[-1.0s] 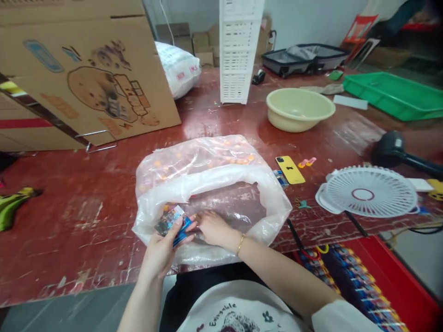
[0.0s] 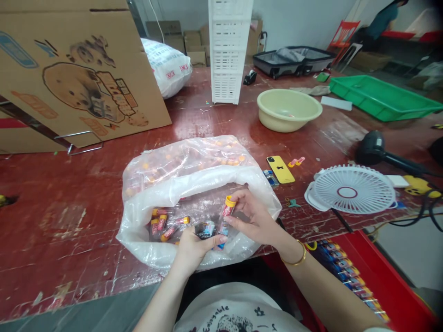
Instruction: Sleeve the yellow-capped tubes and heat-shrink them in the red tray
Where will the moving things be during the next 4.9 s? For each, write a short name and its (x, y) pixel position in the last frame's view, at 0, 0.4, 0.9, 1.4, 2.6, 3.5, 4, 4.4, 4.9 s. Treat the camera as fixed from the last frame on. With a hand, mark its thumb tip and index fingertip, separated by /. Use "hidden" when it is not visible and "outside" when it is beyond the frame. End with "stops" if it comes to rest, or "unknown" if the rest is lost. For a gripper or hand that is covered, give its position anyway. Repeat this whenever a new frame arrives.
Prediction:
stack of blue printed sleeves: (210, 232) (209, 227) (216, 222) (220, 224) (199, 233) (195, 224) (203, 229) (205, 226) (209, 223)
yellow-capped tube: (226, 214) (223, 228) (233, 227) (239, 227) hidden hidden hidden hidden hidden
yellow-capped tube: hidden hidden hidden hidden hidden (230, 206) (221, 208) (218, 227) (226, 226)
left hand: (229, 238)/(220, 241) (227, 217)/(231, 221) (234, 224)/(235, 223) (233, 220)/(237, 224) (216, 233)/(212, 231) (211, 224)/(211, 225) (224, 235)/(216, 238) (222, 219)/(226, 220) (227, 223)/(230, 227)
right hand: (227, 219)/(231, 205) (220, 259)/(224, 217) (228, 244)/(235, 216) (249, 219)/(253, 219) (294, 237)/(292, 236) (229, 210)/(234, 197) (223, 212)/(224, 200) (221, 219)/(223, 213) (219, 245)/(226, 215)

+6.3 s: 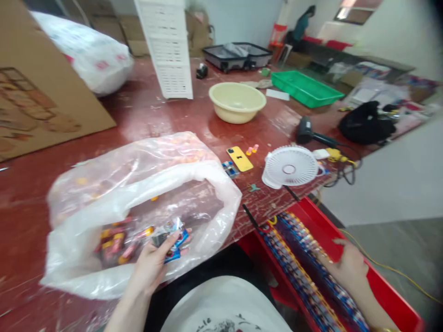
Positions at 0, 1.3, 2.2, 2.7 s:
stack of blue printed sleeves: (171, 241) (162, 244) (163, 242) (166, 242)
yellow-capped tube: hidden (174, 217) (176, 229) (184, 229)
left hand: (183, 232)/(182, 231) (183, 238)/(179, 243) (178, 227)/(185, 228) (182, 228)/(189, 229)
right hand: (311, 246)/(327, 238) (171, 217)/(180, 210) (178, 217)/(186, 214) (180, 248)/(185, 217)

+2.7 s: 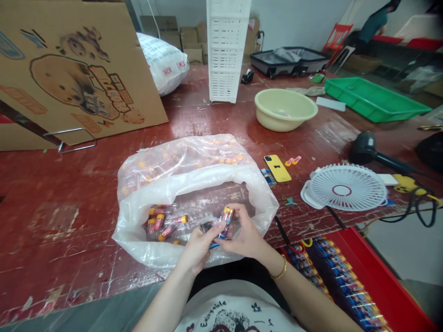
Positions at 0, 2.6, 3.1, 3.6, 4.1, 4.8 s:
stack of blue printed sleeves: (209, 231) hidden hidden (183, 251) (179, 252) (204, 231)
large plastic bag of tubes: (192, 196) (192, 196) (173, 192) (203, 198) (205, 203) (206, 197)
right hand: (217, 240)/(226, 212) (196, 199)/(179, 183) (167, 156)/(163, 153) (216, 146)/(219, 133) (197, 170)/(190, 159) (226, 193)/(221, 189)

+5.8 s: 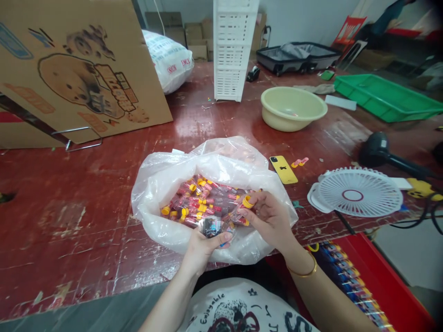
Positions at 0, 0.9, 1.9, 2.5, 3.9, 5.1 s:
stack of blue printed sleeves: (213, 228) (216, 224) (248, 234) (260, 232) (224, 228) (221, 227)
yellow-capped tube: (239, 211) (229, 227) (283, 233) outside hidden hidden
left hand: (233, 234)/(225, 226) (233, 218)/(234, 220) (261, 230)/(254, 225) (281, 238)/(265, 221) (242, 233)/(236, 232) (242, 224)/(240, 222)
right hand: (242, 212)/(249, 206) (234, 220)/(237, 214) (298, 229)/(295, 227) outside (248, 213)/(241, 209) (241, 226)/(243, 218)

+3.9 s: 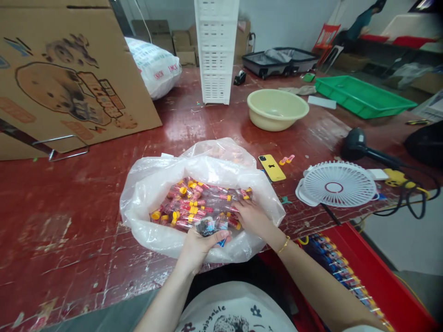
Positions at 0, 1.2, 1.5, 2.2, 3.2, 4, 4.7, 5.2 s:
yellow-capped tube: hidden (224, 229) (228, 227) (233, 230) outside hidden hidden hidden
left hand: (231, 232)/(226, 231) (230, 222)/(230, 221) (230, 218)/(233, 219) (234, 227)/(233, 222) unknown
right hand: (239, 212)/(232, 209) (229, 225)/(231, 217) (219, 246)/(228, 216) (227, 249)/(235, 217) outside (246, 210)/(239, 199) (246, 213)/(253, 208) (242, 221)/(245, 218)

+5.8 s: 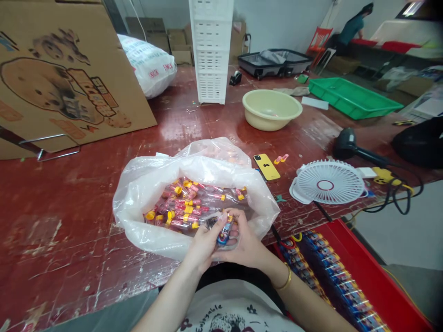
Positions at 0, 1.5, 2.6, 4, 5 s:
stack of blue printed sleeves: (213, 224) (235, 228) (207, 224) (214, 221) (217, 215)
yellow-capped tube: (226, 230) outside hidden hidden hidden
yellow-capped tube: hidden hidden hidden (232, 204) (231, 222)
left hand: (228, 215)/(232, 219) (251, 231)/(245, 217) (220, 221)/(217, 219) (232, 226)/(226, 230) (233, 212)/(237, 217)
right hand: (217, 254)/(226, 216) outside (231, 215)/(229, 207) (235, 203)/(238, 198) (223, 244)/(233, 211)

